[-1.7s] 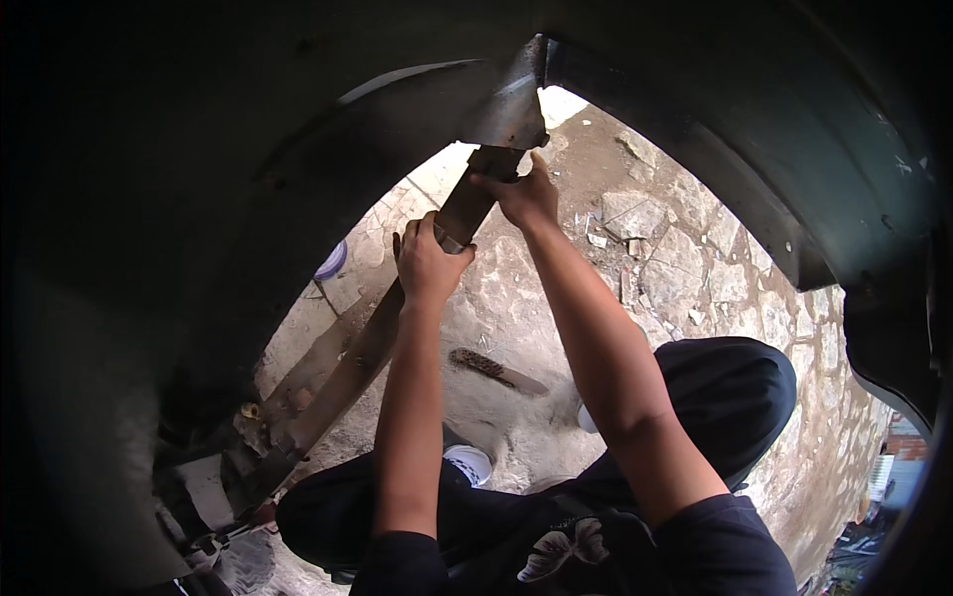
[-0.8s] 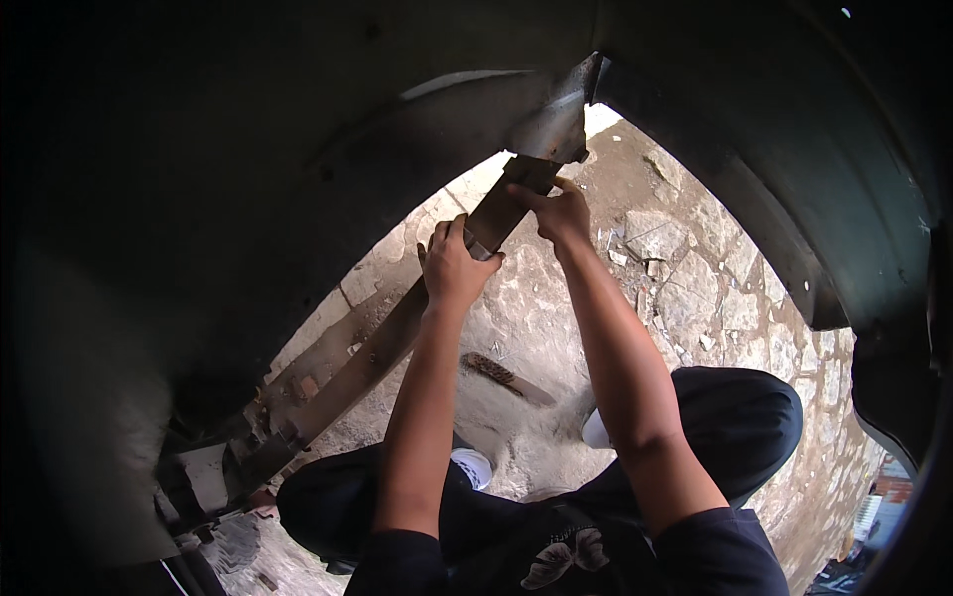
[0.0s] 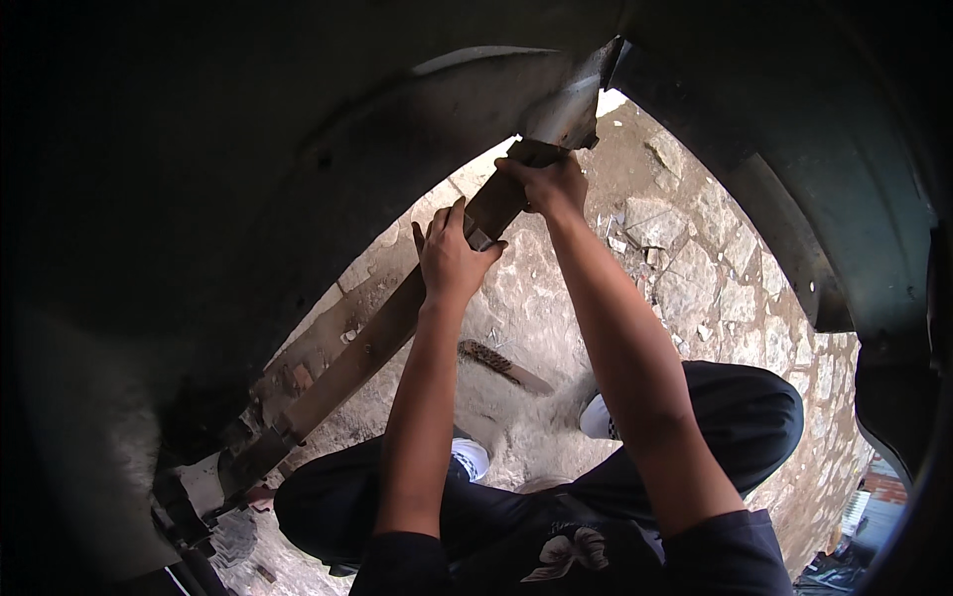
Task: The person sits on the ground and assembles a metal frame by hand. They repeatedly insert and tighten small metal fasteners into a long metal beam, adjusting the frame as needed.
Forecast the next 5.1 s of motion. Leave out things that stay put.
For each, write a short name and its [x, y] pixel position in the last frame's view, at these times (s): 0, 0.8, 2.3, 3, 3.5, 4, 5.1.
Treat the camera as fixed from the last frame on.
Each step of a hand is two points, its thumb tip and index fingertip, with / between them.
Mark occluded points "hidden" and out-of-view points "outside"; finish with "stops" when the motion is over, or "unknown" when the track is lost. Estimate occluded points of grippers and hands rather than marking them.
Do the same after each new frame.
right hand: [499, 164]/[540, 156] [501, 168]/[529, 185] [500, 181]/[528, 184] [500, 178]/[560, 161] [504, 199]/[554, 190] [486, 202]/[545, 189] [473, 206]/[551, 189]

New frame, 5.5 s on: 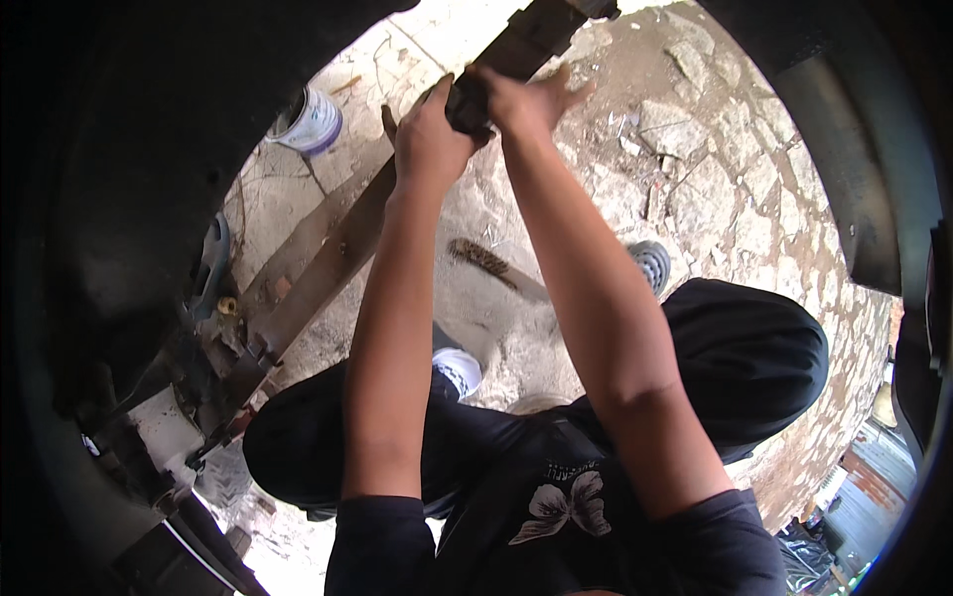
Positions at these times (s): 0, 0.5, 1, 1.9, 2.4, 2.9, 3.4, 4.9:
small folded reddish-brown sandpaper: hidden hidden hidden hidden hidden [459, 184] [418, 187] [447, 234]
left hand: [487, 131]/[449, 78] [490, 134]/[449, 79] [486, 129]/[447, 76] [459, 214]/[445, 184] [449, 172]/[439, 148] [441, 187]/[441, 169] [414, 193]/[415, 176] [432, 230]/[455, 226]
right hand: [472, 77]/[570, 70] [480, 88]/[580, 83] [474, 90]/[550, 79] [507, 134]/[518, 154] [453, 103]/[490, 113] [445, 104]/[512, 90] [446, 111]/[537, 84] [447, 223]/[456, 224]

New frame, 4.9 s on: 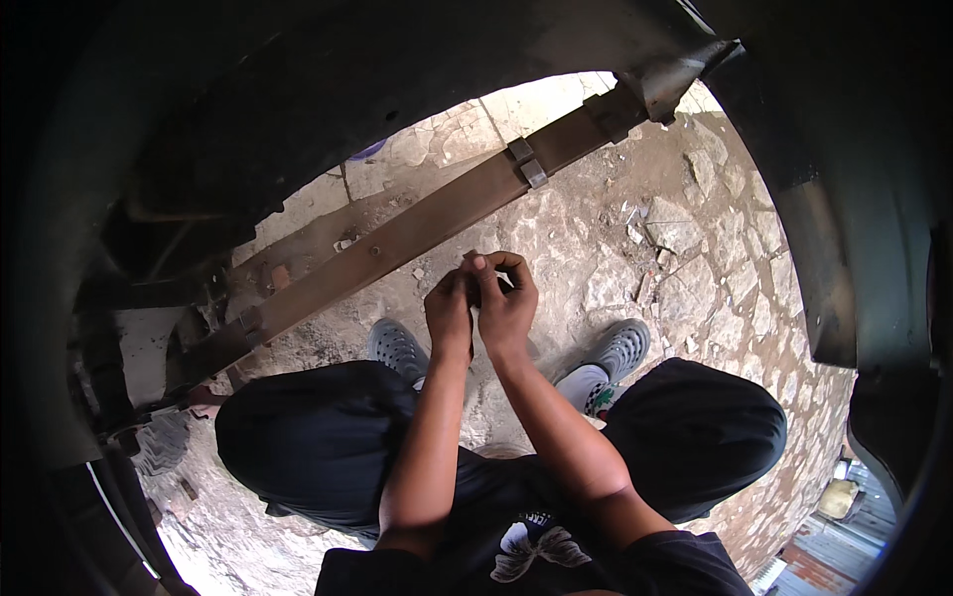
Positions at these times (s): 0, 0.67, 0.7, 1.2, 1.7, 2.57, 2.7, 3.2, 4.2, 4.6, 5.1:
small folded reddish-brown sandpaper: [472, 268] [453, 185] [454, 179] [460, 156] [453, 176] [448, 170] [448, 180] [445, 168] [448, 198] [497, 239] [509, 242]
left hand: [459, 261]/[478, 263] [479, 173]/[475, 179] [480, 167]/[472, 172] [487, 155]/[471, 158] [480, 161]/[465, 168] [476, 167]/[459, 169] [475, 172]/[457, 172] [474, 168]/[456, 174] [474, 197]/[463, 198] [487, 235]/[489, 225] [498, 228]/[498, 218]
right hand: [478, 258]/[483, 262] [530, 239]/[531, 226] [533, 239]/[532, 227] [560, 244]/[533, 238] [541, 239]/[516, 233] [553, 225]/[537, 213] [564, 226]/[551, 214] [579, 247]/[574, 234] [551, 242]/[548, 236] [502, 244]/[502, 227] [519, 241]/[519, 212]

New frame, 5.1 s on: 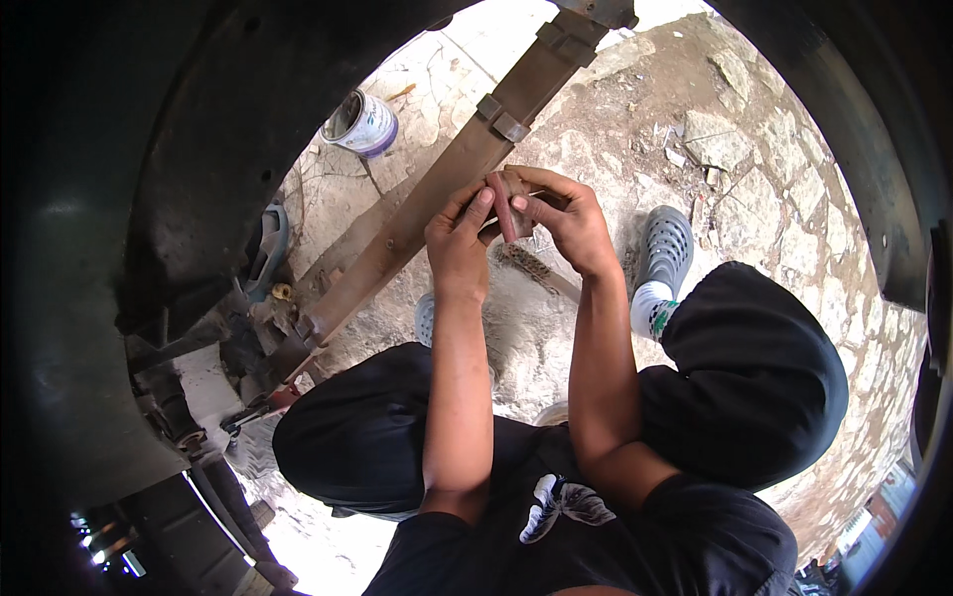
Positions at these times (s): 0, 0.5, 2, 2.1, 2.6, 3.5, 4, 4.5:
small folded reddish-brown sandpaper: [506, 204] [508, 202] [507, 191] [506, 193] [510, 208] [517, 193] [494, 178] [467, 186]
left hand: [489, 194]/[490, 182] [501, 193]/[491, 184] [501, 195]/[495, 181] [503, 195]/[496, 183] [505, 194]/[493, 182] [537, 184]/[535, 178] [509, 157]/[512, 157] [489, 171]/[489, 161]
right hand: [514, 201]/[509, 171] [516, 199]/[511, 183] [519, 192]/[516, 177] [518, 192]/[514, 177] [515, 202]/[507, 189] [545, 196]/[534, 193] [539, 99]/[536, 86] [536, 115]/[538, 101]

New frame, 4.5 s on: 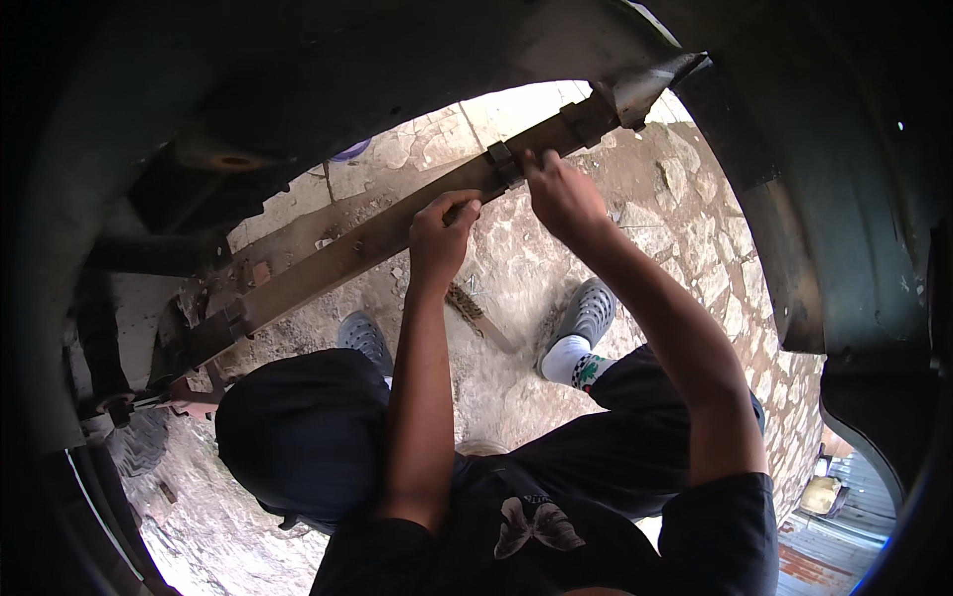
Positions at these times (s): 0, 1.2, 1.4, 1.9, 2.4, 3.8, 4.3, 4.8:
small folded reddish-brown sandpaper: [453, 213] [491, 220] [485, 214] hidden hidden hidden hidden [502, 178]
left hand: [479, 206]/[479, 198] [498, 216]/[502, 205] [490, 210]/[494, 198] [502, 210]/[496, 173] [497, 205]/[505, 174] [510, 190]/[510, 186] [509, 198]/[511, 185] [506, 192]/[505, 191]
right hand: [533, 172]/[535, 161] [537, 200]/[533, 162] [533, 195]/[530, 156] [533, 196]/[529, 155] [536, 197]/[528, 153] [568, 251]/[564, 215] [541, 169]/[537, 152] [540, 175]/[540, 148]

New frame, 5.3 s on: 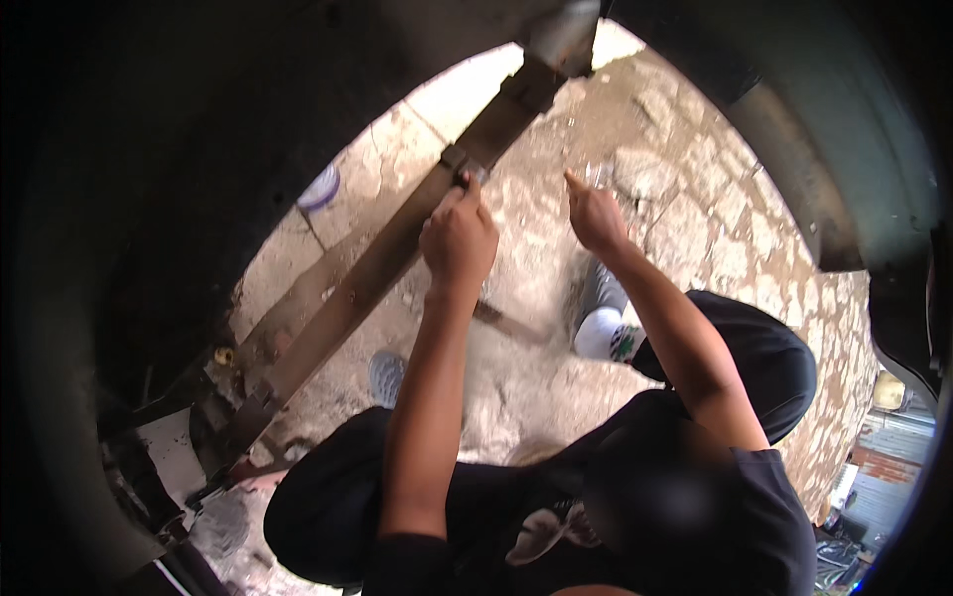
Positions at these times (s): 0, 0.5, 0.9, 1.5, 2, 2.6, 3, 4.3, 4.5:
small folded reddish-brown sandpaper: [466, 177] [485, 183] [425, 165] [442, 115] [436, 115] [438, 117] [444, 123] [431, 130] [449, 109]
left hand: [477, 193]/[466, 167] [474, 190]/[470, 178] [426, 149]/[434, 146] [464, 107]/[457, 115] [468, 111]/[443, 116] [467, 110]/[452, 103] [473, 120]/[452, 113] [463, 124]/[445, 122] [479, 101]/[458, 104]
right hand: [569, 190]/[562, 173] [486, 204]/[489, 165] [510, 156]/[508, 123] [552, 139]/[531, 125] [564, 142]/[552, 124] [602, 139]/[593, 116] [634, 136]/[626, 112] [621, 131]/[608, 106] [642, 131]/[630, 103]

